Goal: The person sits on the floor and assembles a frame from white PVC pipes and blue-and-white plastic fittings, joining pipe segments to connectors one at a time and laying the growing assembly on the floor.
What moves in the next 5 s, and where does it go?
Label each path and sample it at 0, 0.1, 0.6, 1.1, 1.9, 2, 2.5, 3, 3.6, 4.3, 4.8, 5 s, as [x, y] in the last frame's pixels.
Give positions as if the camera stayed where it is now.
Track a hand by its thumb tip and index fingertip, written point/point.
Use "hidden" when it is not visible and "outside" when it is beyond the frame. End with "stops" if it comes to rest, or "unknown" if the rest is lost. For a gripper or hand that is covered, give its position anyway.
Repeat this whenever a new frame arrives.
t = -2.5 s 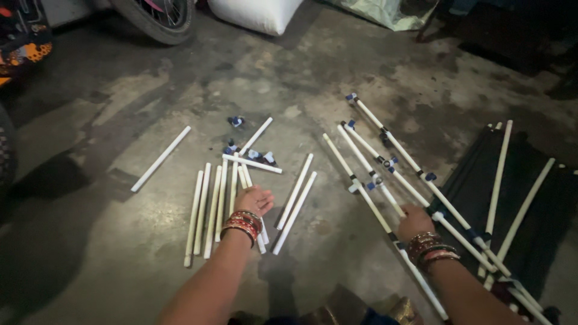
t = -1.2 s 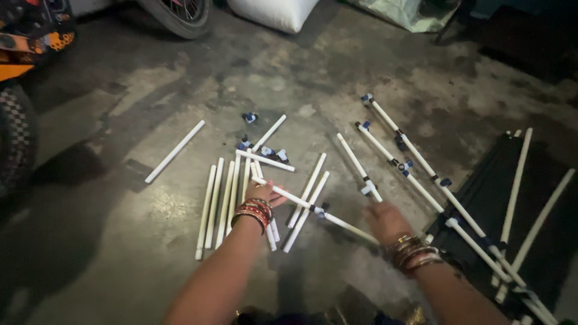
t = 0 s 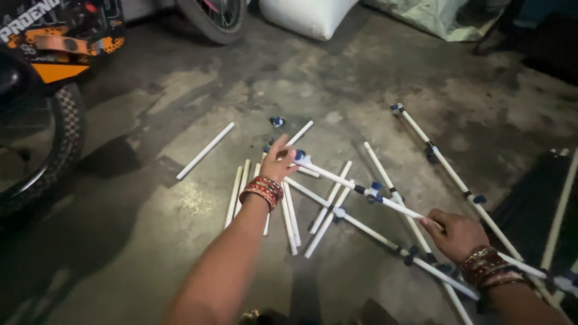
long white pipe assembly with blue connectors: [461, 235] [459, 234] [457, 235] [467, 239] [465, 252] [459, 254] [458, 262] [458, 262] [458, 262] [458, 261] [458, 252] [460, 252]
short white pipe with connector: [331, 176] [330, 175] [318, 176] [300, 167] [311, 199] [314, 201] [344, 209] [378, 202] [343, 202] [323, 202] [326, 198] [326, 197]
blue-and-white corner fitting: [302, 158] [299, 156] [282, 166] [265, 173] [279, 194] [282, 195] [331, 186] [300, 198] [265, 210] [265, 210] [265, 210] hidden
left hand: [291, 155]/[282, 140] [294, 155]/[295, 143] [284, 146]/[274, 157] [260, 158]/[266, 168] [276, 175]/[280, 183] [280, 176]/[283, 185] [329, 180]/[336, 178] [300, 179]/[290, 190] [326, 186]/[325, 186] [305, 191]/[304, 190] [305, 187]/[305, 190] [304, 186]/[305, 188]
right hand: [421, 221]/[429, 224] [421, 222]/[429, 224] [418, 221]/[425, 223] [424, 220]/[434, 230] [438, 241]/[434, 230] [430, 239]/[430, 222] [356, 230]/[356, 237] [397, 221]/[400, 221] [404, 215]/[400, 204] [420, 247]/[411, 236] [418, 234]/[412, 225] [417, 233]/[411, 224]

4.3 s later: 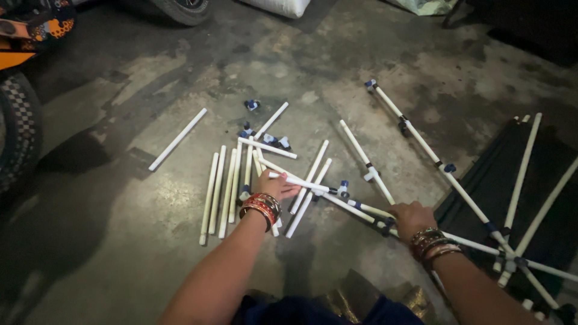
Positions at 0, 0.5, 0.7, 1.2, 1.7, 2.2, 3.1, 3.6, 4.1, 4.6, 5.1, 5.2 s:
long white pipe assembly with connectors: [350, 209] [350, 209] [350, 209] [350, 209] [350, 209] [350, 209] [351, 210] [348, 205] [355, 203] [351, 210] [353, 204] [366, 219]
long white pipe assembly with blue connectors: [432, 230] [432, 222] [433, 222] [438, 225] [437, 223] [450, 224] [454, 244] stops
short white pipe with connector: [303, 183] [305, 179] [305, 178] [306, 182] [311, 166] [380, 148] [396, 159] stops
blue-and-white corner fitting: [245, 194] [245, 194] hidden hidden hidden hidden [251, 177] [239, 164] [244, 165] [250, 162] [252, 156] [266, 161]
left hand: [284, 174]/[283, 173] [283, 170]/[283, 172] [282, 169]/[284, 171] [286, 170]/[282, 170] [282, 165]/[280, 167] [237, 179]/[232, 174] [254, 181]/[252, 168] [232, 162]/[236, 158] [238, 158]/[244, 155] [246, 155]/[254, 153] [253, 142]/[253, 147] [269, 148]/[271, 150]
right hand: [397, 220]/[389, 210] [395, 208]/[389, 199] [394, 207]/[388, 199] [383, 209]/[382, 200] [387, 201]/[387, 196] [433, 210]/[437, 215] [360, 221]/[357, 207] [368, 218]/[363, 207] [377, 218]/[371, 207] [377, 225]/[369, 216] [364, 212]/[369, 212] [348, 211]/[353, 211]

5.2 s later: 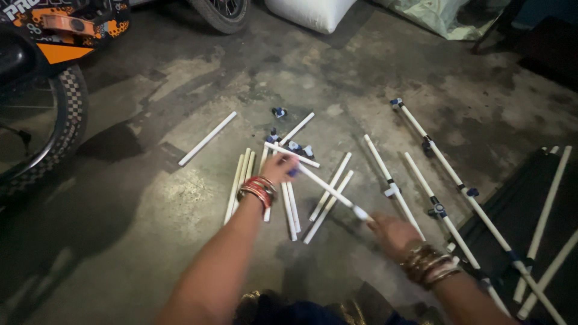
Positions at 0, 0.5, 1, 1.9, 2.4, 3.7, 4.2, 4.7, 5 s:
long white pipe assembly with connectors: [387, 231] [389, 236] [390, 236] [394, 238] [399, 265] stops
long white pipe assembly with white tee: [411, 218] [411, 218] [411, 218] [411, 218] [411, 218] [373, 214] [374, 214] [372, 218] [382, 222]
blue-and-white corner fitting: [292, 166] [306, 155] [299, 164] [293, 166] [299, 173] [276, 145] [278, 147] [291, 141] [263, 140]
left hand: [296, 154]/[297, 156] [302, 156]/[302, 145] [293, 157]/[294, 157] [290, 158]/[290, 160] [298, 162]/[295, 165] [274, 142]/[273, 140] [278, 143]/[277, 141] [289, 140]/[288, 136] [260, 133]/[257, 134]
right hand: [369, 221]/[373, 222] [370, 220]/[372, 231] [372, 214]/[374, 233] [377, 218]/[378, 233] [380, 230]/[384, 233] [387, 231]/[382, 219] [389, 233]/[383, 224] [384, 235]/[380, 228] [393, 236]/[388, 223]

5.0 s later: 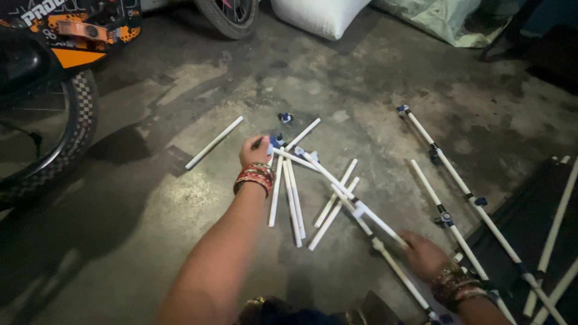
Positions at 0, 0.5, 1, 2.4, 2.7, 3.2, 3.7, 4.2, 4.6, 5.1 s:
long white pipe assembly with white tee: [391, 232] [418, 237] [403, 228] [375, 211] [375, 211] [374, 213] [376, 215] [375, 214] [381, 211] [377, 209]
blue-and-white corner fitting: [270, 146] [271, 169] [272, 177] hidden [270, 197] stops
blue-and-white corner fitting: [278, 141] [278, 141] [278, 141] [276, 144] [282, 138] [278, 144] [288, 142] [269, 142] [269, 169] [272, 185]
short white pipe: hidden hidden hidden [268, 202] [283, 219] stops
left hand: [267, 139]/[265, 139] [264, 163]/[266, 165] [271, 171]/[269, 171] [273, 145]/[266, 136] [279, 139]/[281, 128] [275, 140]/[282, 140] [285, 141]/[294, 138] [265, 140]/[272, 139] [268, 161]/[267, 160] [283, 132]/[289, 110]
right hand: [400, 245]/[395, 232] [424, 255]/[428, 248] [412, 245]/[412, 233] [384, 223]/[389, 217] [386, 225]/[389, 220] [385, 228]/[386, 225] [387, 229]/[388, 221] [387, 230]/[386, 223] [391, 225]/[390, 218] [386, 220]/[387, 216]

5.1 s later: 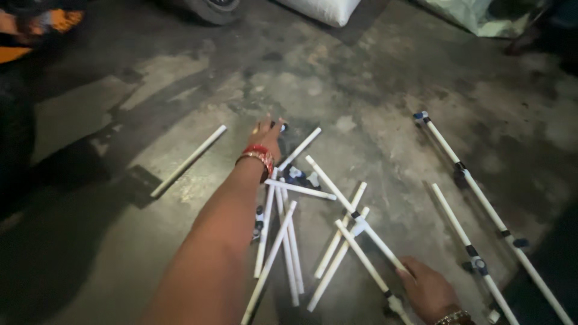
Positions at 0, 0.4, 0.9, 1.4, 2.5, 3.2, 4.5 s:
long white pipe assembly with white tee: [388, 254] [392, 252] [392, 252] [409, 268] outside outside outside
blue-and-white corner fitting: [282, 127] [270, 143] [280, 139] [265, 128] [278, 117] [282, 145] [240, 157]
left hand: [271, 148]/[280, 120] [269, 144]/[271, 135] [278, 135]/[279, 136] [262, 124]/[263, 125] [254, 99]/[269, 83] [264, 131]/[271, 124] [263, 159]/[265, 158]
right hand: [400, 270]/[401, 261] [404, 270]/[406, 263] [405, 273]/[406, 256] [426, 293]/[424, 275] outside outside outside

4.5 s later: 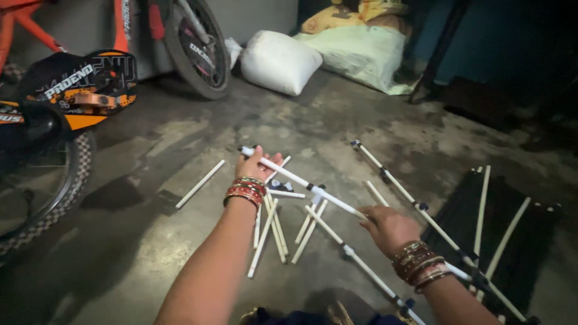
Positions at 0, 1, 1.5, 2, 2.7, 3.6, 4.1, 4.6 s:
long white pipe assembly with white tee: [354, 212] [352, 223] [381, 242] [380, 239] stops
blue-and-white corner fitting: [247, 151] [249, 173] [273, 183] [257, 200] hidden hidden hidden hidden
blue-and-white plastic fitting: [287, 187] [287, 187] [287, 187] [287, 187] [287, 187] [287, 187] [297, 199] [296, 177]
short white pipe: [284, 193] [284, 193] [284, 193] [284, 193] [281, 194] [285, 208] stops
left hand: [259, 148]/[259, 150] [259, 167]/[259, 173] [273, 183]/[281, 187] [263, 200]/[260, 202] [287, 195]/[296, 189] [286, 194]/[289, 195] [294, 202]/[297, 197] [296, 187]/[294, 185]
right hand: [361, 223]/[359, 209] [396, 208]/[406, 208] [359, 237]/[361, 229] [361, 233]/[364, 227] [361, 230]/[364, 227] [365, 232]/[369, 231] stops

